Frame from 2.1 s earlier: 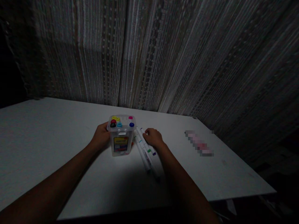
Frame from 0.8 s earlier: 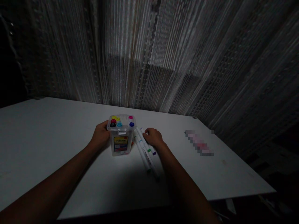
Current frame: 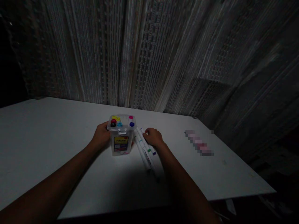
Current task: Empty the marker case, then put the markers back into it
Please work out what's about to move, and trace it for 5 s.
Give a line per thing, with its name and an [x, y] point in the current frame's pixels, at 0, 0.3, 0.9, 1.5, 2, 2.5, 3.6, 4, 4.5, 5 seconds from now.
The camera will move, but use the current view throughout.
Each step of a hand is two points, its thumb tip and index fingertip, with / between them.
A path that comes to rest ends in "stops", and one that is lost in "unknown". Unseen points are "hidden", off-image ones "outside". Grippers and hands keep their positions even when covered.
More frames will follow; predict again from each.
clear plastic marker case: [121, 135] [121, 136] [122, 136] [122, 136] [122, 135] [123, 136] [116, 127] [118, 128] stops
white marker with purple caps: [148, 142] [148, 142] [148, 142] [148, 142] [148, 141] [156, 124] [120, 119] stops
white marker with green caps: [143, 139] [143, 139] [143, 139] [143, 139] [143, 139] [143, 139] [143, 139] [142, 137] [146, 135] [147, 132]
left hand: [121, 129]/[119, 126] [122, 129]/[120, 125] [121, 128]/[119, 124] [121, 129]/[117, 127] [121, 129]/[119, 126] [112, 117]/[118, 120] [122, 127]/[114, 109] [121, 125]/[118, 116] [121, 128]/[119, 120] [122, 127]/[120, 119]
right hand: [144, 133]/[145, 133] [144, 133]/[145, 133] [144, 133]/[145, 133] [144, 133]/[145, 133] [144, 133]/[145, 133] [157, 113]/[164, 105] [140, 125]/[141, 125] [143, 136]/[143, 133] [144, 131]/[142, 127] [145, 127]/[144, 123]

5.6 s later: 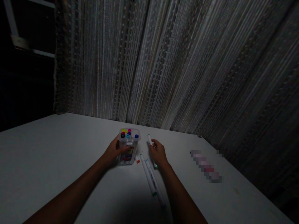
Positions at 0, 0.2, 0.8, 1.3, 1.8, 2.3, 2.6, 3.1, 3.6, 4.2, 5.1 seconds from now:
right hand: [151, 145]/[149, 140] [150, 146]/[149, 140] [150, 146]/[149, 140] [149, 146]/[148, 141] [149, 146]/[148, 142] [149, 147]/[148, 141] [149, 146]/[148, 141] [149, 147]/[148, 142] [148, 148]/[147, 142] [147, 150]/[146, 144] [147, 150]/[146, 145]

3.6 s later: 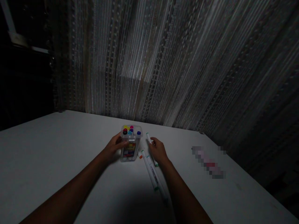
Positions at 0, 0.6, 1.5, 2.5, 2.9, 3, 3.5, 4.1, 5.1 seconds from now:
left hand: [128, 142]/[130, 134] [129, 143]/[130, 135] [128, 141]/[130, 134] [128, 141]/[130, 133] [132, 139]/[126, 123] [133, 137]/[126, 121] [134, 131]/[130, 121] [130, 139]/[126, 125] [132, 145]/[130, 131]

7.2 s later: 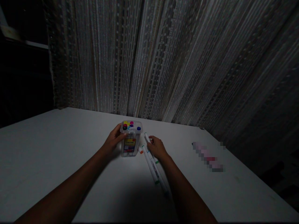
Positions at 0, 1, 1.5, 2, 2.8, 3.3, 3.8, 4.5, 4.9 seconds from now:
left hand: [127, 132]/[129, 124] [131, 138]/[129, 128] [132, 139]/[130, 128] [131, 138]/[130, 129] [130, 139]/[130, 129] [130, 139]/[130, 129] [131, 139]/[131, 128] [130, 142]/[131, 129] [131, 140]/[131, 128]
right hand: [148, 143]/[147, 137] [148, 144]/[148, 138] [147, 145]/[148, 139] [147, 146]/[147, 140] [147, 146]/[146, 141] [147, 146]/[146, 141] [145, 135]/[145, 130] [128, 141]/[133, 130] [132, 137]/[134, 130]

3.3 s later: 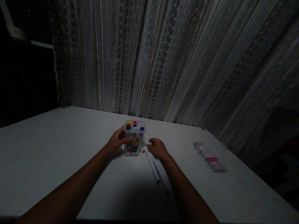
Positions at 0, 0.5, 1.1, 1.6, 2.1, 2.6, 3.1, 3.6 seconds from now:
left hand: [132, 138]/[133, 129] [133, 138]/[134, 128] [133, 142]/[133, 128] [134, 139]/[134, 127] [137, 131]/[134, 124] [133, 134]/[133, 125] [134, 136]/[133, 125] [136, 130]/[131, 121]
right hand: [149, 145]/[148, 141] [148, 135]/[148, 130] [130, 140]/[136, 130] [135, 136]/[136, 129] [137, 136]/[137, 130] [135, 136]/[136, 130] stops

